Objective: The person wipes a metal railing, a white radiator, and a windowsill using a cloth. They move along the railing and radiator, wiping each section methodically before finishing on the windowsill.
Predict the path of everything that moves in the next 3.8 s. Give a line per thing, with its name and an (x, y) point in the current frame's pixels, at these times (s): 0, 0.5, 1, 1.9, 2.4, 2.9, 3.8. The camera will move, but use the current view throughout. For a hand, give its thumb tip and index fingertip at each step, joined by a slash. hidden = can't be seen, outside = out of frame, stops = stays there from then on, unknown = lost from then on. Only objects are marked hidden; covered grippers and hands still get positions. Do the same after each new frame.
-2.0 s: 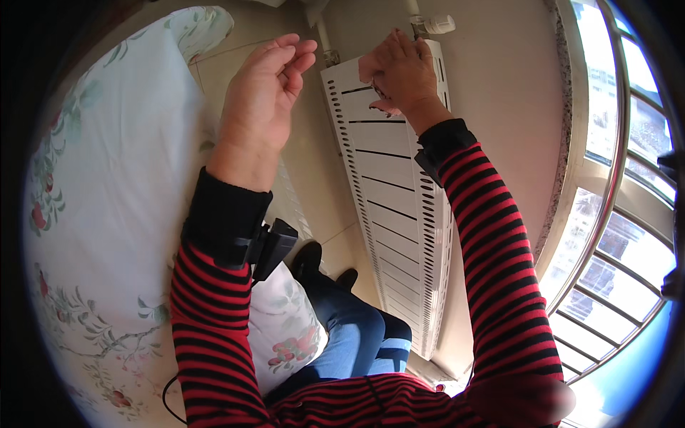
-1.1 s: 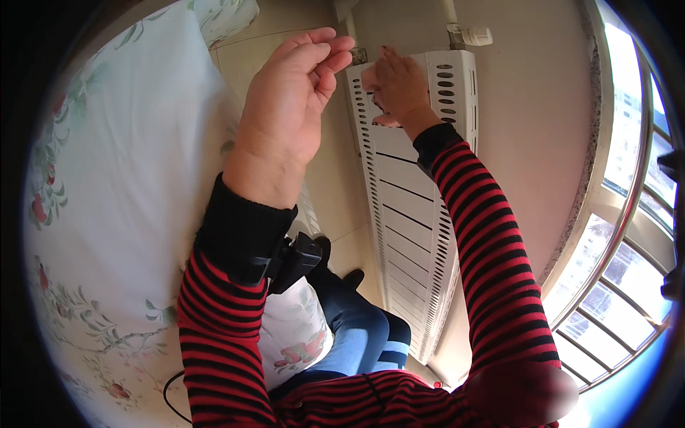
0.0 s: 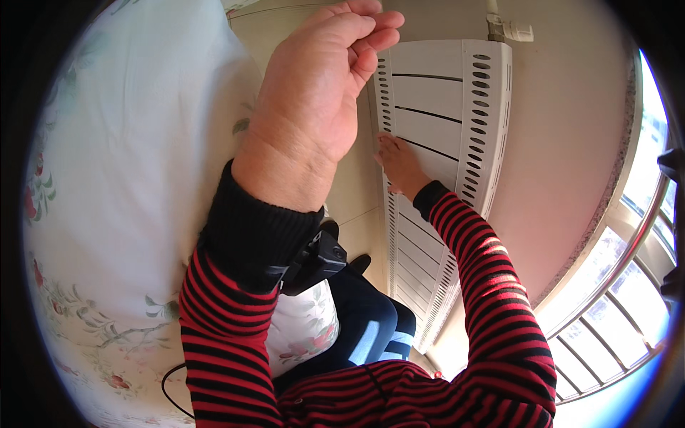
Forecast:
pink cloth: (383, 160) (429, 190) (462, 192) (460, 161) (458, 160) (472, 163) (445, 91)
left hand: (357, 23)/(369, 11) (355, 9)/(361, 2) (354, 25)/(362, 14) (346, 26)/(358, 14) (450, 186)/(503, 146) (446, 184)/(491, 160) (458, 86)/(473, 52)
right hand: (395, 187)/(384, 155) (433, 221)/(428, 191) (473, 193)/(496, 170) (444, 186)/(490, 150) (448, 162)/(488, 134) (472, 195)/(485, 180) (457, 207)/(473, 192)

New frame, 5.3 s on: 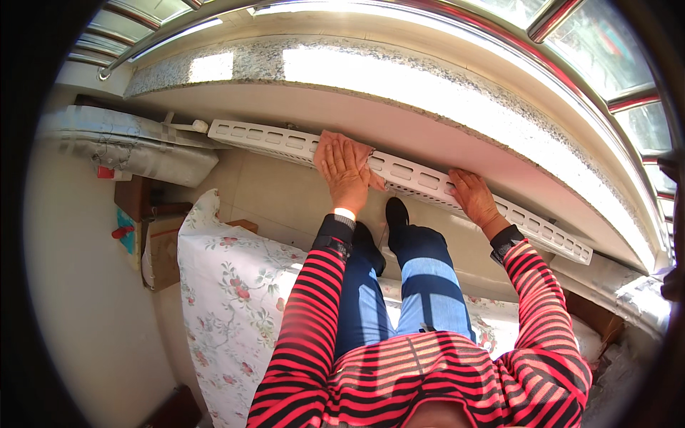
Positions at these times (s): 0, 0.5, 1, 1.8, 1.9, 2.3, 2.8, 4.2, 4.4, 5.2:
pink cloth: (348, 157) (347, 158) (386, 170) (434, 187) (444, 181) (482, 207) (510, 219) (513, 219) (485, 207) (486, 198)
left hand: (366, 167)/(346, 143) (365, 163)/(347, 139) (394, 180)/(387, 152) (432, 171)/(415, 150) (413, 163)/(401, 147) (392, 175)/(378, 146) (408, 175)/(374, 144) (413, 180)/(380, 149) (417, 182)/(385, 150) (436, 184)/(410, 153)
right hand: (451, 189)/(449, 171) (446, 187)/(449, 174) (451, 184)/(449, 175) (433, 196)/(442, 171) (421, 192)/(427, 167) (480, 215)/(487, 194) (505, 227)/(520, 210) (486, 217)/(507, 201) (446, 209)/(463, 183) (462, 205)/(459, 178)

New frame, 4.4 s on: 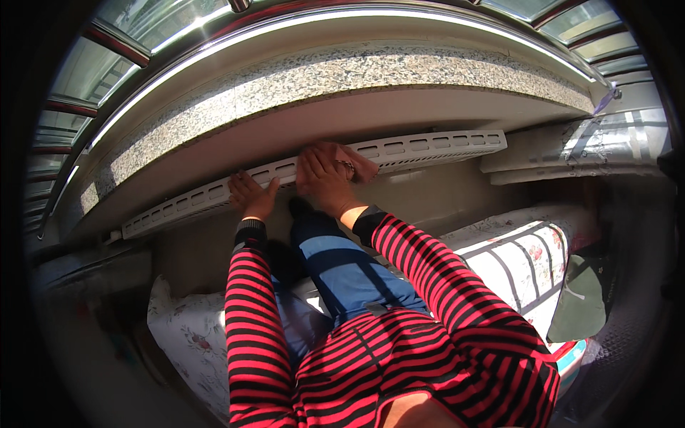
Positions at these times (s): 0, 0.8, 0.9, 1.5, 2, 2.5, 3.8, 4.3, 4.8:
pink cloth: (342, 163) (336, 154) (313, 158) (218, 192) (199, 195) (189, 203) (214, 195) (173, 211) (143, 226)
left hand: (277, 179)/(239, 171) (288, 172)/(257, 161) (281, 173)/(258, 160) (231, 174)/(217, 168) (208, 193)/(195, 184) (203, 200)/(179, 197) (234, 183)/(206, 184) (182, 202)/(164, 201) (142, 217)/(129, 218)
right hand: (306, 187)/(306, 157) (323, 174)/(302, 154) (294, 179)/(272, 163) (228, 185)/(226, 174) (271, 161)/(264, 153) (267, 168)/(267, 158) (263, 170)/(267, 164) (268, 170)/(268, 161) (274, 174)/(272, 163)

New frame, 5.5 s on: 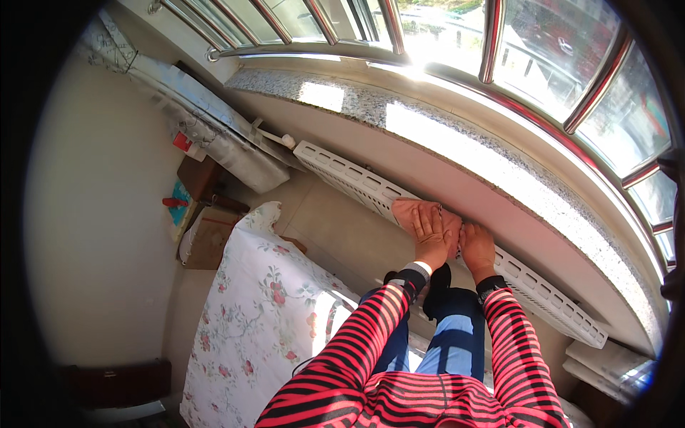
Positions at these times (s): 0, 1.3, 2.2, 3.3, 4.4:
pink cloth: (428, 223) (449, 231) (500, 265) (556, 307) (534, 289)
left hand: (447, 230)/(431, 205) (480, 246)/(466, 221) (426, 240)/(431, 203) (422, 232)/(426, 200) (422, 234)/(426, 203)
right hand: (462, 233)/(467, 228) (486, 250)/(490, 236) (475, 265)/(492, 241) (529, 307)/(548, 284) (514, 273)/(519, 263)

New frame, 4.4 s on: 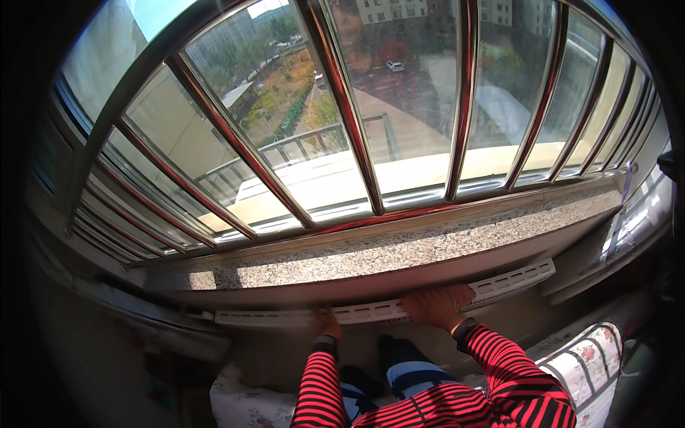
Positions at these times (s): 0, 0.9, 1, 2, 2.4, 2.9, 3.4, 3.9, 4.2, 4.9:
pink cloth: (441, 301) (459, 296) (452, 297) (455, 296) (524, 276) (512, 281) (381, 308) (401, 306) (486, 288) (417, 302)
right hand: (413, 304)/(413, 294) (430, 319)/(433, 287) (422, 318)/(423, 290) (438, 308)/(429, 293) (507, 296)/(511, 267) (491, 300)/(500, 274) (361, 320)/(349, 306) (379, 316)/(371, 304) (463, 302)/(461, 283) (395, 313)/(387, 298)

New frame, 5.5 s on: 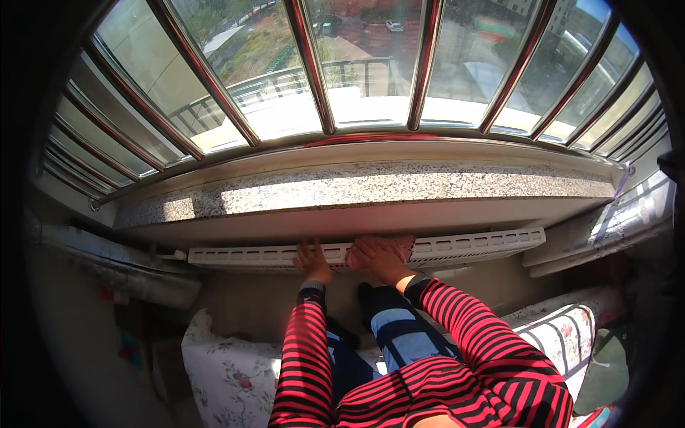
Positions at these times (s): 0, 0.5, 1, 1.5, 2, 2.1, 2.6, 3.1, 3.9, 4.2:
pink cloth: (385, 250) (406, 243) (431, 234) (435, 175) (310, 194) (300, 195) (480, 193) (383, 184) (478, 174) (356, 182)
left hand: (323, 265)/(315, 239) (426, 354)/(442, 342) unknown
right hand: (366, 263)/(355, 249) (403, 248)/(401, 247) (442, 222)/(431, 209) (430, 185)/(426, 172) (296, 198)/(296, 180) (298, 203)/(294, 185) (484, 180)/(473, 189) (366, 195)/(367, 194) (466, 179)/(467, 178) (335, 204)/(334, 193)

